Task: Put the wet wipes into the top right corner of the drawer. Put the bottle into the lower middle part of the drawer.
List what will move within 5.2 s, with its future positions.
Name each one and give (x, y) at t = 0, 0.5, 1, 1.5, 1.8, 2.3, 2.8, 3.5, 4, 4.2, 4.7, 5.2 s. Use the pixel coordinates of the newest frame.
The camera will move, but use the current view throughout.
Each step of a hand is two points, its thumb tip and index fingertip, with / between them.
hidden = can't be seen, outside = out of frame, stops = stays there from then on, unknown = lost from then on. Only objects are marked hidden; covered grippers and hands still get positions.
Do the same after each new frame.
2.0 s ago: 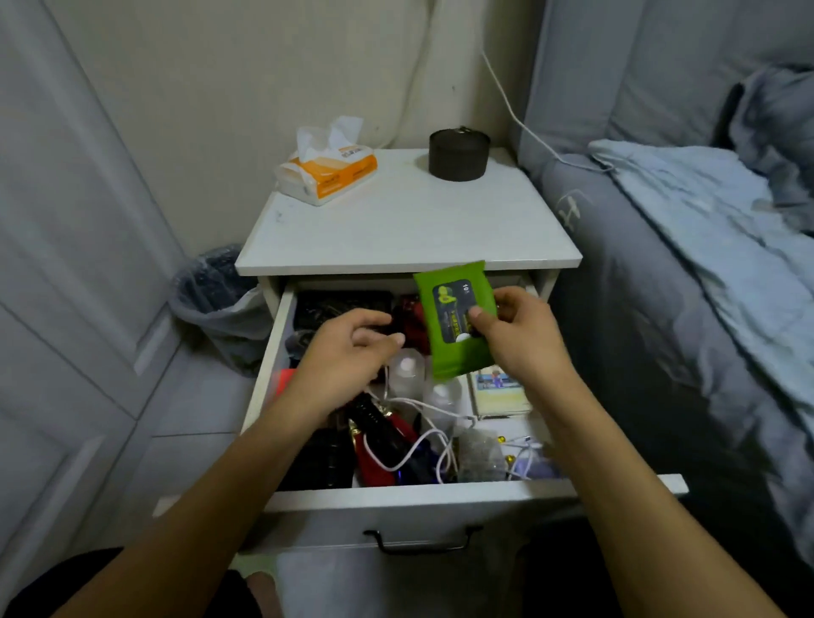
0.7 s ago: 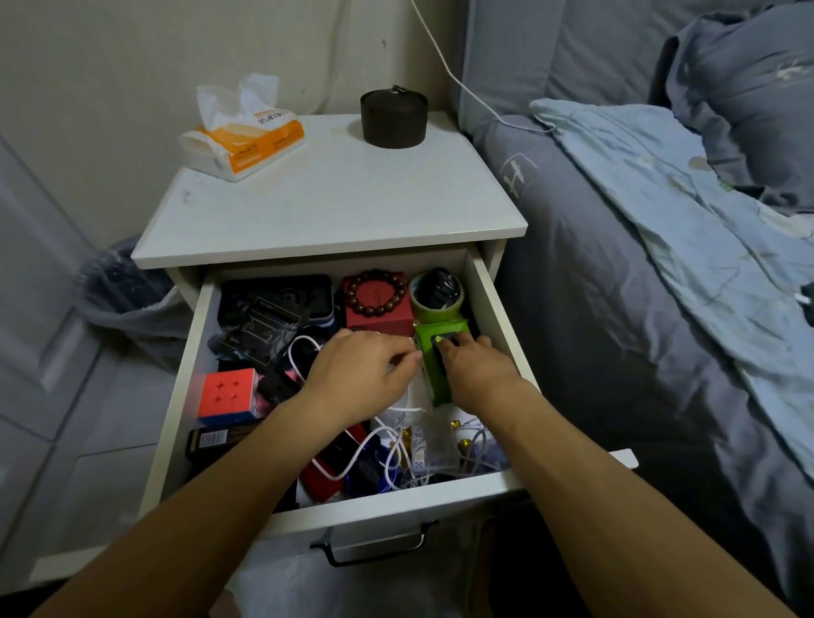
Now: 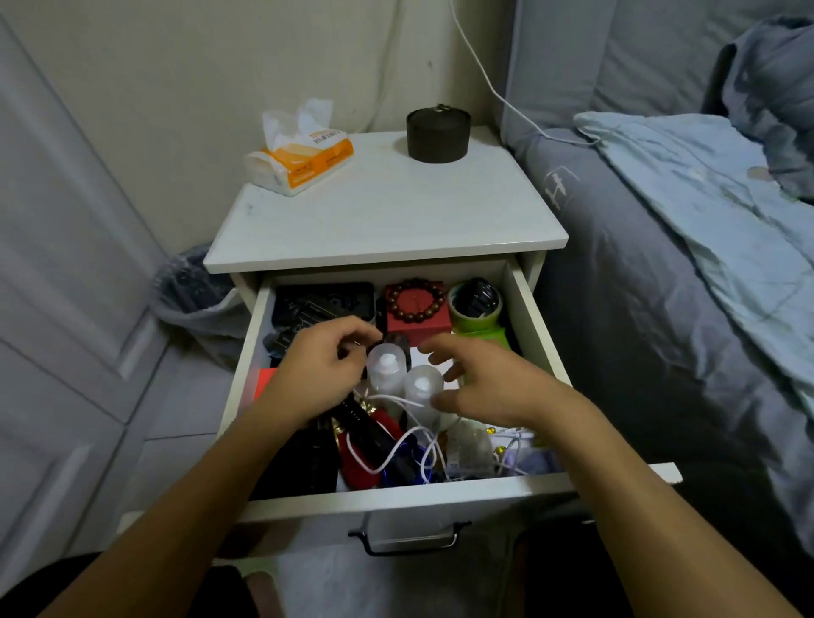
black and silver zip pouch: (303, 325) (303, 325) (322, 322) (346, 318) (414, 302) (489, 347) (478, 365) (477, 358) (488, 359) stops
translucent plastic bottle: (385, 373) (385, 373) (385, 373) (385, 373) (385, 373) hidden hidden hidden (390, 379) (388, 363) (471, 376) (507, 392)
translucent plastic bottle: (424, 392) (424, 392) (424, 392) (424, 392) (424, 392) (424, 392) (424, 392) (424, 392) (420, 401) (435, 378) (523, 378) (548, 426)
left hand: (357, 346)/(383, 337) (302, 380)/(329, 364) (329, 351)/(314, 319) (344, 318)/(358, 294) (386, 324)/(388, 313) (439, 362)/(437, 362) (436, 364)/(435, 368) (433, 360)/(430, 368) (394, 393)/(414, 352) (401, 371)/(407, 328) (484, 383)/(481, 335) (511, 398)/(515, 348)
right hand: (428, 397)/(415, 345) (357, 383)/(360, 342) (356, 375)/(374, 346) (363, 321)/(373, 287) (432, 304)/(433, 284) (507, 336)/(509, 323) (483, 334)/(470, 303) (484, 368)/(477, 344) (416, 420)/(405, 373) (426, 374)/(427, 342) (507, 369)/(516, 335) (541, 359)/(528, 347)

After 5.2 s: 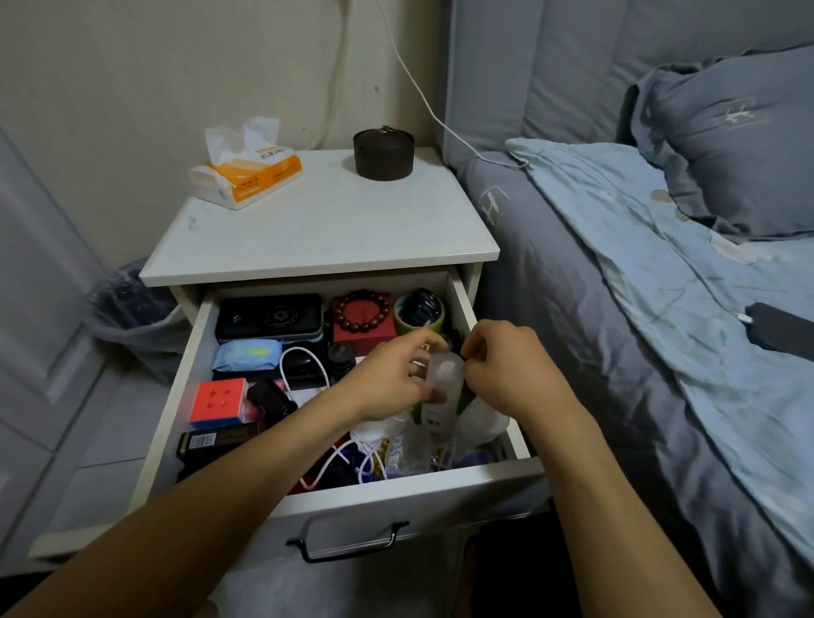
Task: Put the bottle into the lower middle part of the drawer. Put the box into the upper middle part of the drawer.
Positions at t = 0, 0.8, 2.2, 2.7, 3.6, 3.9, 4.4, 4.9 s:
translucent plastic bottle: (441, 392) (416, 437) (386, 447) stops
translucent plastic bottle: (480, 423) hidden (417, 442) (417, 442) (421, 409) (460, 436) stops
clear plastic box of dice: (410, 449) hidden (366, 413) (374, 422) (366, 394) (368, 398) (367, 390) (380, 387)
small purple plastic box: (478, 457) hidden hidden hidden hidden hidden (417, 348) (407, 403)
left hand: (447, 399)/(451, 352) (416, 441)/(407, 427) (381, 396)/(363, 387) (392, 410)/(375, 396) (367, 365)/(374, 360) (372, 386)/(385, 361) (360, 378)/(365, 366) (363, 379)/(352, 373)
right hand: (472, 361)/(461, 350) (432, 396)/(432, 401) (451, 415)/(440, 425) (435, 466)/(448, 454) (425, 409)/(447, 446) (457, 373)/(459, 381) (425, 355)/(424, 316) (408, 361)/(388, 362)

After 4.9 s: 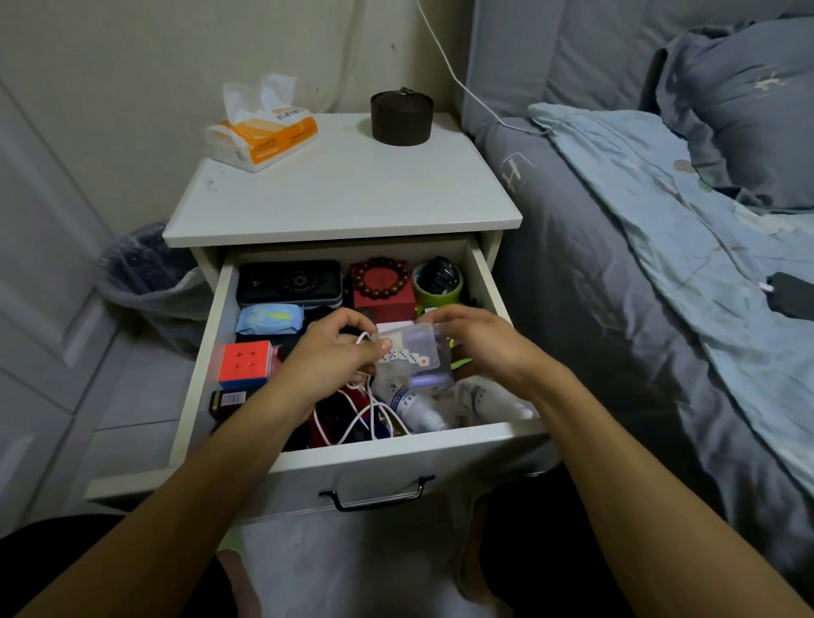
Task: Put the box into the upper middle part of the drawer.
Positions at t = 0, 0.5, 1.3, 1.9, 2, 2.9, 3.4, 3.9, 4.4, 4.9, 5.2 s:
clear plastic box of dice: (407, 349) (405, 336) (363, 318) (354, 316) (354, 316) (361, 322) (363, 325) (401, 340) (403, 349) (405, 359) (406, 365)
small purple plastic box: (430, 367) (423, 355) (423, 322) (395, 326) (396, 328) (404, 329) (404, 329) (404, 329) (408, 326) (413, 323) (416, 321)
left hand: (391, 340)/(379, 335) (408, 345)/(400, 311) (374, 310)/(356, 317) (367, 308)/(346, 315) (367, 310)/(345, 316) (371, 315)/(356, 315) (375, 318)/(359, 317) (412, 344)/(414, 343) (413, 328)/(417, 319) (418, 333)/(420, 326) (418, 334)/(414, 320)
right hand: (435, 323)/(415, 325) (409, 333)/(415, 302) (429, 311)/(430, 297) (398, 317)/(411, 324) (402, 322)/(412, 328) (427, 334)/(441, 309) (421, 332)/(438, 300) (419, 344)/(435, 309) (420, 331)/(435, 299) (420, 331)/(448, 295) (417, 334)/(448, 296)

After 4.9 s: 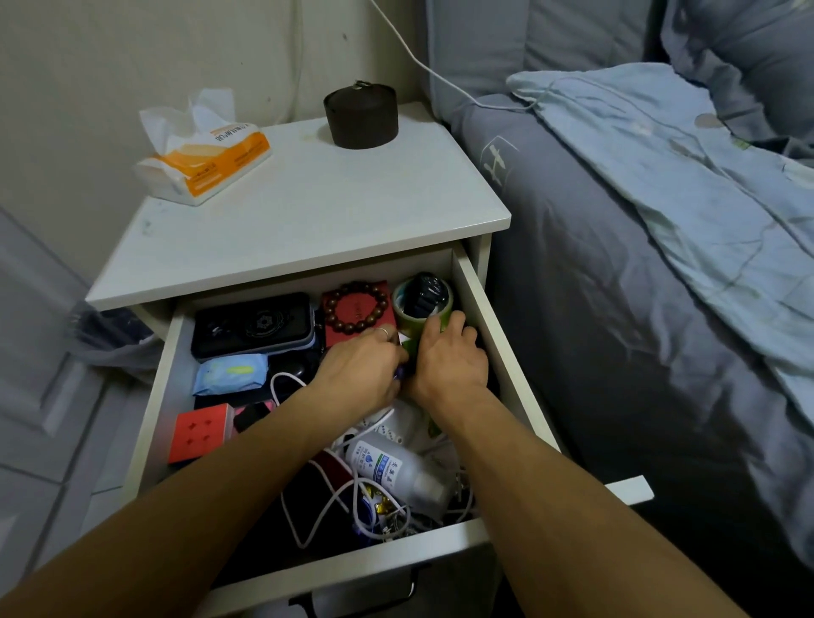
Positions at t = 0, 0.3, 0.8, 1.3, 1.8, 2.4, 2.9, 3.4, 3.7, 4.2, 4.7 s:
clear plastic box of dice: (388, 406) (390, 413) (390, 413) (384, 405) (372, 377) (380, 366) (379, 359) (375, 346) (352, 333) (378, 356) (378, 358)
small purple plastic box: (396, 359) (397, 358) (385, 367) (361, 381) stops
left hand: (404, 368)/(407, 358) (405, 369)/(400, 351) (380, 359)/(393, 346) (339, 400)/(333, 413) (343, 404)/(347, 406) (363, 392)/(359, 390) (367, 391)/(365, 394) (347, 352)/(350, 341) (343, 339)/(342, 319) (345, 360)/(350, 357) (343, 362)/(346, 361)
right hand: (408, 364)/(436, 316) (405, 367)/(438, 317) (426, 361)/(427, 349) (390, 433)/(396, 391) (375, 392)/(385, 353) (396, 362)/(394, 325) (394, 368)/(396, 338) (385, 357)/(388, 321) (368, 337)/(364, 313) (404, 357)/(396, 339) (413, 357)/(404, 331)

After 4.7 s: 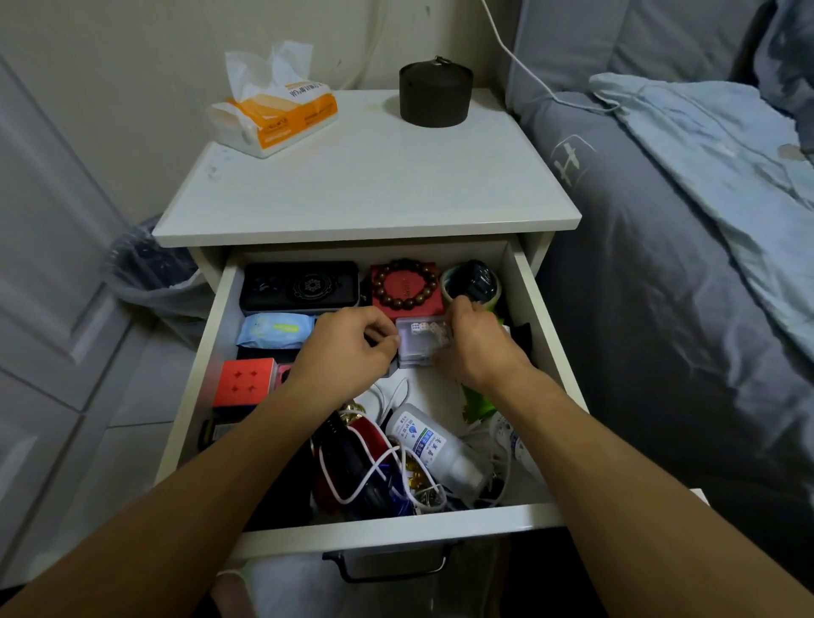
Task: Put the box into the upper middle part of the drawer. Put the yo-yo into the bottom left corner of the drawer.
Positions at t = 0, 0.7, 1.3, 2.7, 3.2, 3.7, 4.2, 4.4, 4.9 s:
blue metal yo-yo: (398, 498) hidden hidden (380, 431) (364, 347) (322, 356) (200, 410) (225, 405) (80, 501)
black flashlight: (351, 469) (354, 448) (359, 433) (438, 418) (335, 489) stops
white cable: (387, 456) (372, 462) (377, 479) (403, 379) (408, 476) stops
red pouch: (366, 452) (366, 452) (366, 452) (412, 408) (369, 459) stops
left hand: (395, 336)/(397, 335) (342, 435)/(357, 410) (333, 411)/(355, 373) (363, 395)/(370, 394) (343, 345)/(341, 338) (343, 345)/(331, 293) (261, 433)/(246, 386) (271, 410)/(286, 385) (150, 287)/(153, 308)
right hand: (457, 342)/(451, 315) (354, 425)/(364, 418) (344, 438)/(351, 389) (428, 427)/(426, 402) (365, 375)/(364, 333) (346, 353)/(339, 318) (314, 392)/(301, 434) (279, 357)/(268, 400) (307, 265)/(305, 317)

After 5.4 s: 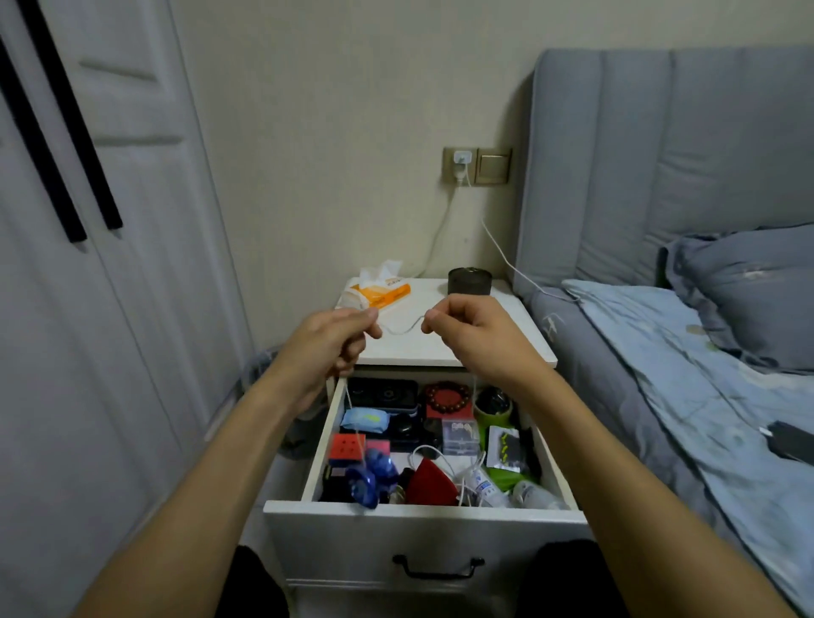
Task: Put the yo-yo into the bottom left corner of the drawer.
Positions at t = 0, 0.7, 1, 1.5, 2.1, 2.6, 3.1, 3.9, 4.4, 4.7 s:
blue metal yo-yo: (370, 478) (356, 392) (346, 285) (374, 425) outside (381, 602) (414, 589) outside outside outside
left hand: (374, 311)/(377, 335) (352, 136)/(358, 159) (344, 6)/(352, 34) (368, 159)/(366, 178) (407, 407)/(405, 432) (425, 451)/(421, 468) (395, 445)/(391, 457) (422, 442)/(424, 458) (430, 448)/(436, 430) (373, 411)/(381, 422)
right hand: (427, 308)/(423, 330) (451, 95)/(439, 129) outside (438, 178)/(440, 208) (418, 392)/(423, 413) (432, 446)/(433, 459) (439, 434)/(443, 450) (435, 435)/(437, 448) (431, 422)/(435, 434) (444, 421)/(448, 435)

